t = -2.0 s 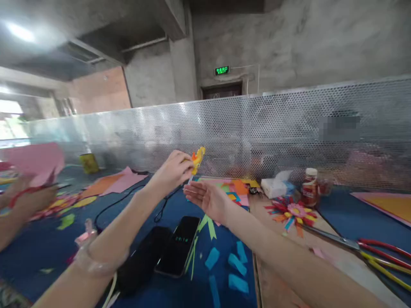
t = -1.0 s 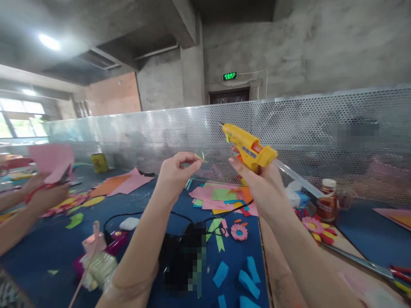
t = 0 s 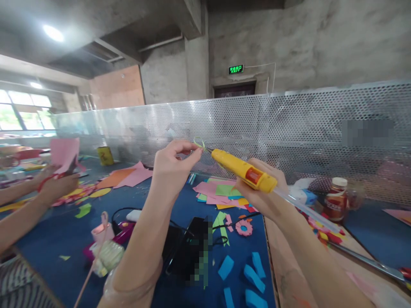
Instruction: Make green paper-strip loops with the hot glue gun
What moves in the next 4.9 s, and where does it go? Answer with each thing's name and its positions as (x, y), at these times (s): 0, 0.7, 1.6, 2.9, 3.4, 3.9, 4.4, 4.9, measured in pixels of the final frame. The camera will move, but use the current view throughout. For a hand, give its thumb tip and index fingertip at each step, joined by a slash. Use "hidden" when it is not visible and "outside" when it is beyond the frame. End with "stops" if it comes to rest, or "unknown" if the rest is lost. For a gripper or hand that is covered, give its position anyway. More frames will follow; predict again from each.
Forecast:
yellow hot glue gun: (245, 171) (242, 172) (243, 174) (228, 78) (160, 171) (155, 183) (150, 196) (150, 196)
thin green paper strip loop: (200, 145) (199, 145) (198, 144) (146, 125) (113, 120) (168, 136) (241, 179) (255, 191)
left hand: (202, 149)/(201, 149) (202, 149)/(201, 150) (201, 148)/(199, 148) (153, 134)/(147, 131) (123, 128)/(122, 127) (171, 140)/(170, 140) (242, 184)/(242, 186) (254, 196)/(254, 200)
right hand: (240, 178)/(249, 182) (240, 179)/(253, 185) (239, 180)/(252, 186) (221, 75)/(222, 86) (151, 170)/(153, 170) (167, 164)/(167, 163) (253, 181)/(248, 185) (261, 196)/(260, 196)

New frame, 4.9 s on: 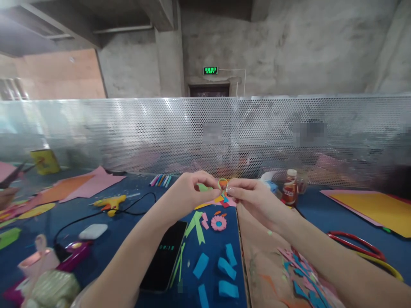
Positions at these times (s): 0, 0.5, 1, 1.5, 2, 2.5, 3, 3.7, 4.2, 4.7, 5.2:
thin green paper strip loop: (223, 186) (228, 190) (228, 195) (228, 197) stops
left hand: (222, 190)/(223, 194) (225, 195)/(225, 199) (226, 199)/(226, 203) (225, 200)/(225, 205) (227, 201)/(227, 207) (227, 200)/(228, 206) stops
right hand: (228, 190)/(227, 190) (233, 190)/(233, 196) (231, 199)/(231, 203) (230, 203)/(230, 207) (231, 204)/(231, 208) (232, 204)/(233, 208) (233, 203)/(233, 207) (231, 202)/(232, 205) stops

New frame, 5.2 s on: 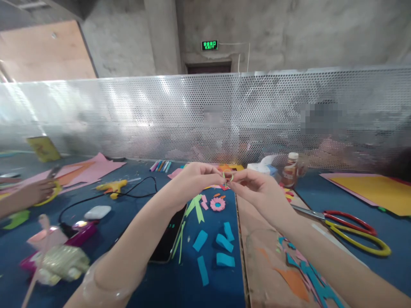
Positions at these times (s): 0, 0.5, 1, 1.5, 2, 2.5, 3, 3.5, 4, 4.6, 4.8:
thin green paper strip loop: (228, 178) (228, 178) (228, 179) (230, 177) (234, 175) (242, 176) (249, 191) (247, 187) (248, 192) (253, 192) (254, 186)
left hand: (227, 180)/(228, 186) (226, 180)/(227, 186) (228, 180)/(226, 186) (229, 178)/(229, 184) (234, 176)/(235, 182) (238, 176)/(241, 178) (242, 187)/(252, 187) (241, 183)/(251, 184) (241, 186)/(253, 188) (244, 182)/(255, 192) (244, 179)/(251, 200)
right hand: (230, 182)/(228, 184) (229, 182)/(227, 183) (230, 182)/(229, 183) (234, 179)/(232, 176) (244, 179)/(239, 167) (252, 186)/(256, 180) (262, 189)/(261, 183) (259, 194)/(262, 186) (264, 192)/(258, 195) (265, 194)/(258, 192) (266, 183)/(260, 183)

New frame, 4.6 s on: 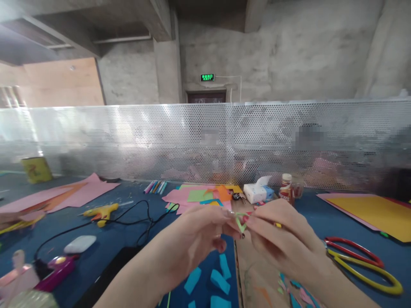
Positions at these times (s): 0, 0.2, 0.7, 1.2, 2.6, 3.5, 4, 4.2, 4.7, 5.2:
left hand: (232, 213)/(243, 223) (233, 209)/(239, 232) (237, 218)/(234, 218) (239, 216)/(237, 227) (240, 215)/(234, 213) (240, 212)/(237, 212) (241, 210)/(239, 214) (238, 211)/(239, 211) (239, 213)/(241, 217) (242, 211)/(242, 215)
right hand: (253, 224)/(245, 224) (253, 214)/(246, 215) (247, 216)/(243, 221) (247, 217)/(238, 221) (245, 214)/(240, 224) (247, 218)/(243, 225) (245, 216)/(240, 223) (246, 214)/(242, 221) (248, 218)/(241, 208) (253, 217)/(245, 221)

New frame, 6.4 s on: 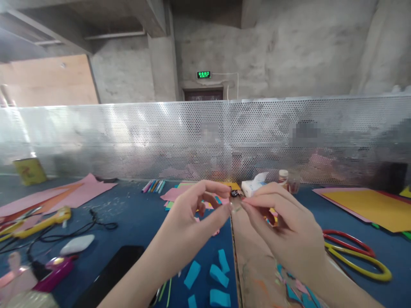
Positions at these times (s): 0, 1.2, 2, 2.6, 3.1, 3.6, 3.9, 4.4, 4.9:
left hand: (230, 201)/(231, 195) (239, 213)/(250, 228) (239, 219)/(250, 237) (237, 211)/(251, 225) (239, 213)/(253, 227) (238, 215)/(251, 228) (239, 218)/(251, 233) (236, 214)/(248, 229) (237, 215)/(245, 231)
right hand: (249, 204)/(246, 210) (234, 205)/(228, 199) (234, 208)/(229, 210) (242, 197)/(231, 201) (237, 205)/(230, 204) (237, 204)/(234, 209) (237, 203)/(234, 209) (238, 200)/(234, 208) (232, 216)/(224, 200)

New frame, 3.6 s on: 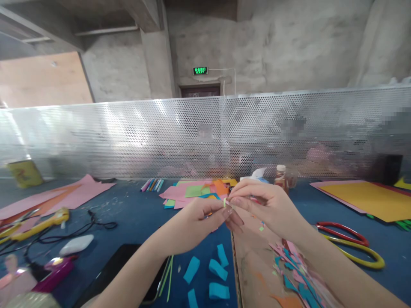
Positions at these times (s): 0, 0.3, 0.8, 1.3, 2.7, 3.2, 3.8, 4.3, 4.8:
thin green paper strip loop: (225, 203) (226, 204) (227, 201) (229, 201) hidden hidden (236, 201) (231, 200) (227, 199)
left hand: (234, 210)/(247, 223) (235, 213)/(247, 227) (232, 210)/(244, 223) (233, 210)/(241, 226) (240, 210)/(250, 225) (238, 212)/(250, 227) (238, 211)/(247, 228) (235, 210)/(244, 226) (230, 206)/(241, 214)
right hand: (232, 199)/(229, 205) (233, 199)/(230, 204) (233, 196)/(230, 204) (228, 211)/(221, 196) (223, 199)/(215, 200) (221, 200)/(215, 200) (221, 204)/(213, 202) (223, 202)/(210, 197) (226, 190)/(213, 192)

